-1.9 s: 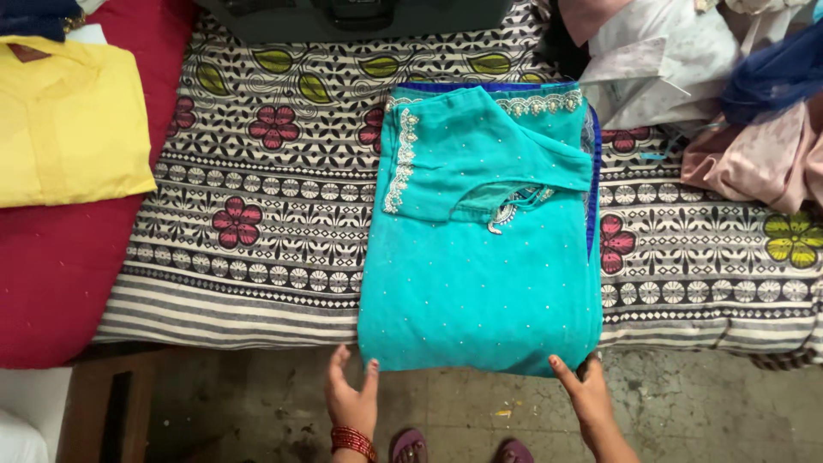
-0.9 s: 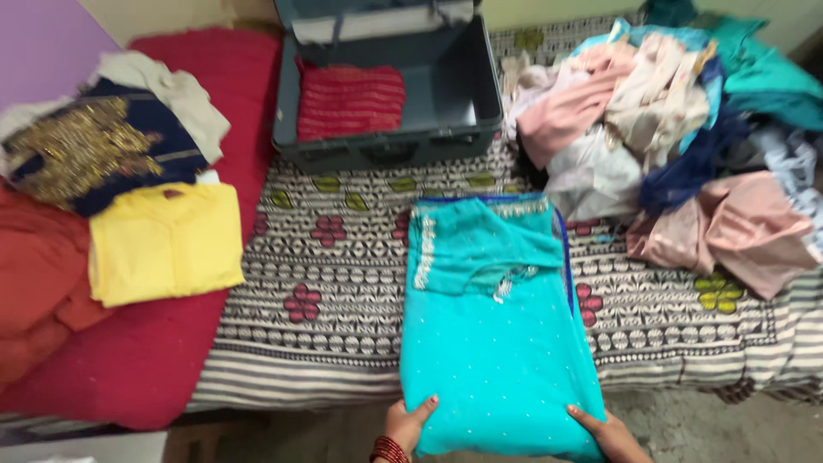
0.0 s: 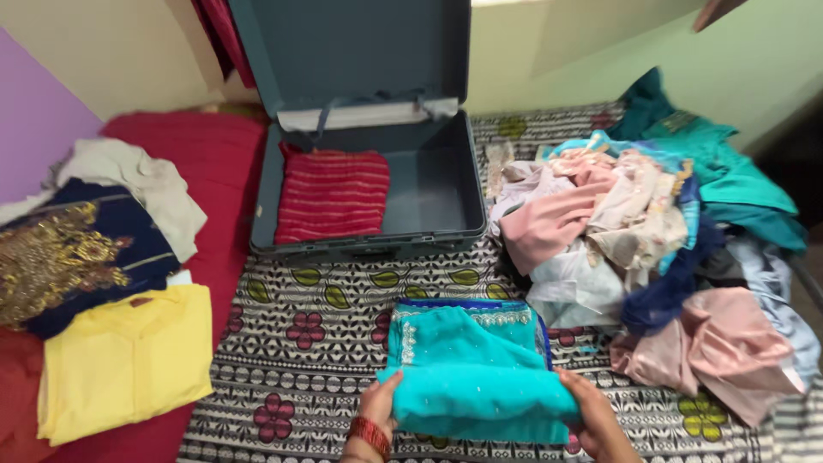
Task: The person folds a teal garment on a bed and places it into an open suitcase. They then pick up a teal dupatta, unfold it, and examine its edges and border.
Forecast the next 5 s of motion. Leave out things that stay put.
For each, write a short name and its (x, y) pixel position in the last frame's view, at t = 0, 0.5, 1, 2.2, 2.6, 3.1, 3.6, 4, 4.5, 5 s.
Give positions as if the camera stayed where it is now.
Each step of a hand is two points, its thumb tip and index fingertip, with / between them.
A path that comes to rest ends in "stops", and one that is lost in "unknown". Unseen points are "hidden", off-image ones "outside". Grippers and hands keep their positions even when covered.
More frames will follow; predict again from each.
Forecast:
folded turquoise garment: (473, 379) (463, 348) (469, 348) (467, 335) (467, 335) (471, 349) (477, 350) (476, 353) (468, 350) (431, 304)
left hand: (400, 371)/(402, 374) (406, 329)/(386, 326) (416, 328)/(398, 318) (456, 329)/(445, 301) (423, 326)/(403, 299) (415, 348)/(387, 350) (424, 345)/(416, 349) (430, 352)/(423, 355) (422, 355)/(420, 351) (370, 325)/(376, 322)
right hand: (562, 378)/(553, 371) (516, 323)/(533, 316) (521, 310)/(530, 316) (470, 315)/(476, 292) (478, 315)/(490, 290) (528, 354)/(560, 351) (531, 347)/(542, 366) (533, 351)/(539, 353) (516, 333)/(515, 336) (479, 279)/(486, 278)

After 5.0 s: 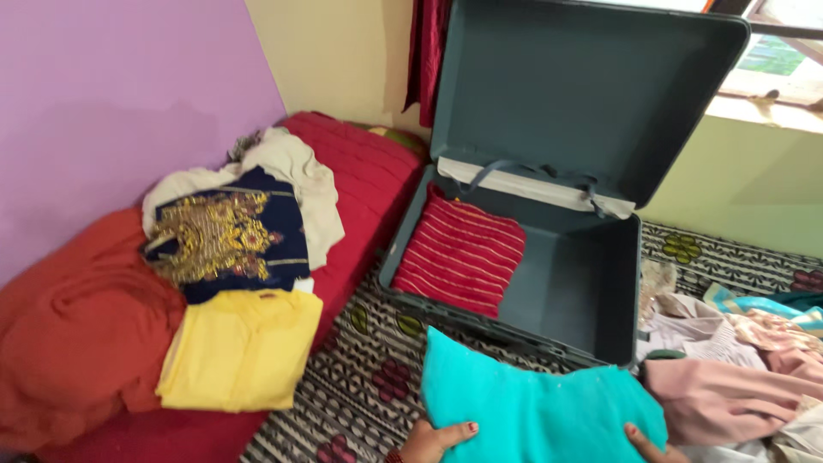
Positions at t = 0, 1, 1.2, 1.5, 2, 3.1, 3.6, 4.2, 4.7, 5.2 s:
folded turquoise garment: (540, 414) (466, 245) (463, 248) (468, 240) (457, 240) (462, 243) (462, 242) (462, 266) stops
left hand: (468, 417)/(468, 407) (464, 280)/(446, 276) (456, 275)/(432, 264) (445, 271)/(420, 247) (448, 271)/(411, 245) (455, 269)/(440, 230) (454, 278)/(444, 230) (486, 350)/(464, 303) (517, 364)/(529, 340) (570, 428)/(541, 341)
right hand: (611, 408)/(613, 404) (474, 196)/(482, 186) (454, 211)/(466, 187) (420, 225)/(434, 204) (457, 214)/(468, 197) (461, 278)/(491, 241) (456, 306)/(476, 261) (550, 333)/(559, 322) (591, 388)/(594, 368) (672, 453)/(671, 429)

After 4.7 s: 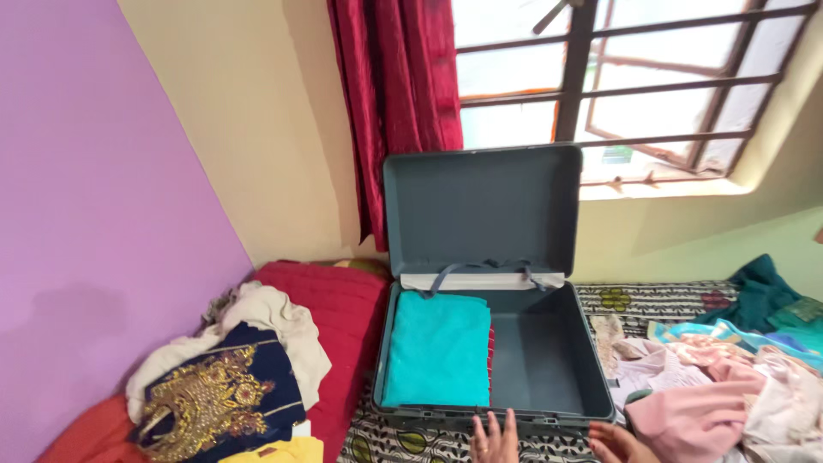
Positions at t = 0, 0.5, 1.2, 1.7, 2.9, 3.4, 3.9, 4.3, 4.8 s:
dark teal dupatta with gold border: (765, 302) (765, 302) (765, 302) (765, 302) (765, 302) (765, 302) outside outside outside
left hand: (509, 419)/(513, 392) (564, 461)/(521, 389) outside/(626, 402) outside/(693, 430) outside/(758, 441) outside outside outside/(793, 461) outside
right hand: (576, 423)/(574, 404) (651, 460)/(646, 440) outside outside outside outside outside outside outside

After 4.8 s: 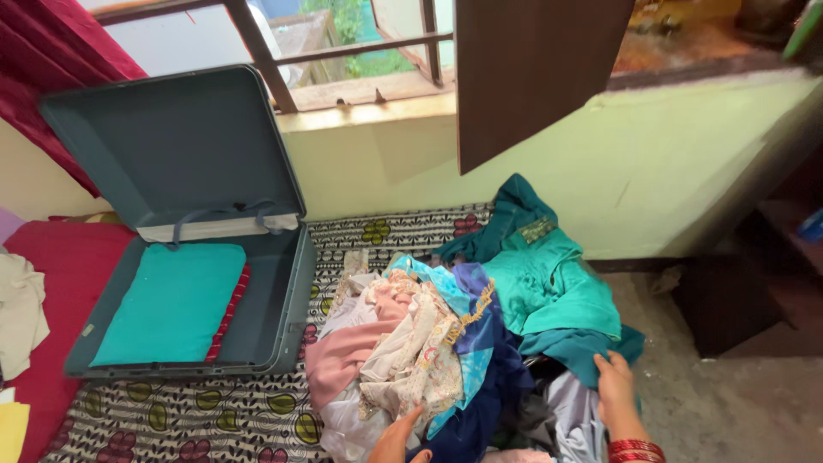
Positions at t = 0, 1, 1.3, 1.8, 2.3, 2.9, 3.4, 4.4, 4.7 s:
dark teal dupatta with gold border: (576, 345) outside (338, 458) (323, 358) (209, 447) (236, 447) (104, 462) (210, 360) (285, 421)
left hand: (431, 451)/(419, 403) (352, 448)/(336, 388) (316, 408)/(300, 365) (106, 342)/(127, 316) outside (95, 394)/(113, 361) outside (104, 401)/(132, 372) (215, 428)/(238, 389)
right hand: (594, 346)/(597, 340) (116, 372)/(125, 361) outside (454, 449)/(504, 388) (348, 331)/(347, 332) (147, 441)/(175, 365) (386, 404)/(399, 355) (151, 206)/(134, 157) (274, 228)/(258, 187)

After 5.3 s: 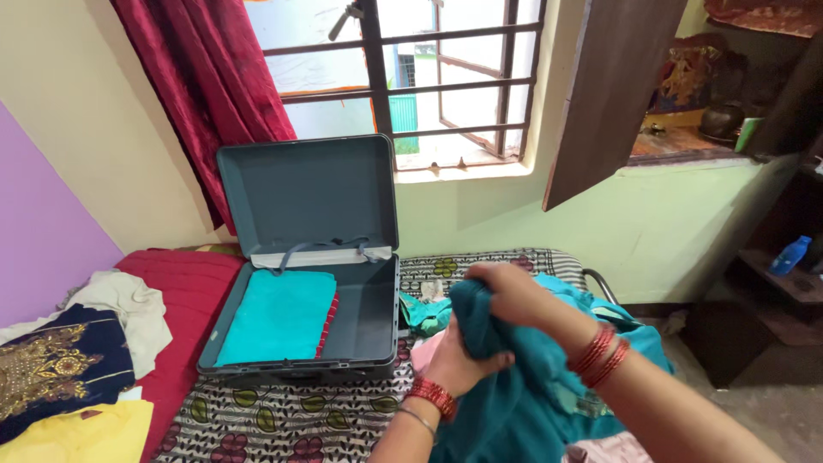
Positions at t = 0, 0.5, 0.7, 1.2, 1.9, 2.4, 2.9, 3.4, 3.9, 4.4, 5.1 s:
dark teal dupatta with gold border: (521, 373) (445, 344) (400, 337) (417, 347) (369, 356) (369, 356) (528, 316) (537, 330) (523, 346) (501, 378) (548, 405)
left hand: (502, 361)/(465, 305) (364, 270)/(357, 255) (254, 265)/(275, 245) (349, 320)/(332, 304) (267, 292)/(281, 272) (221, 328)/(241, 307) (405, 299)/(406, 295) (491, 315)/(484, 306) (512, 323)/(497, 297) (444, 322)/(448, 320) (376, 303)/(381, 299)
right hand: (485, 296)/(466, 277) (496, 378)/(490, 310) (525, 387)/(532, 362) (454, 266)/(440, 258) (459, 389)/(461, 369) (532, 285)/(514, 277) (628, 171)/(608, 177) (562, 233)/(549, 227) (550, 259)/(511, 232) (566, 275)/(529, 244) (771, 362)/(751, 330)

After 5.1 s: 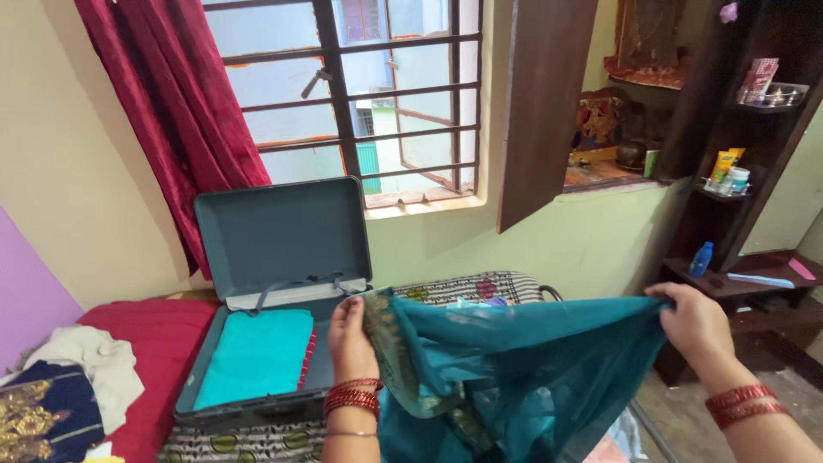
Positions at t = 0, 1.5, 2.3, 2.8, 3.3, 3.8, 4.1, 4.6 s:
dark teal dupatta with gold border: (508, 373) (518, 415) (540, 410) (535, 397) (515, 392) (524, 395) (579, 369) (652, 409)
left hand: (356, 303)/(359, 300) (511, 375)/(501, 359) (517, 323)/(516, 323) (462, 293)/(462, 291) (342, 270)/(351, 269) (368, 278)/(374, 271) (377, 277)/(375, 276) (518, 381)/(510, 380)
right hand: (666, 315)/(650, 294) (528, 338)/(531, 330) (574, 357)/(585, 369) (611, 380)/(621, 384) (681, 378)/(672, 367) (724, 282)/(713, 284) (820, 282)/(809, 281) (804, 255)/(769, 265)

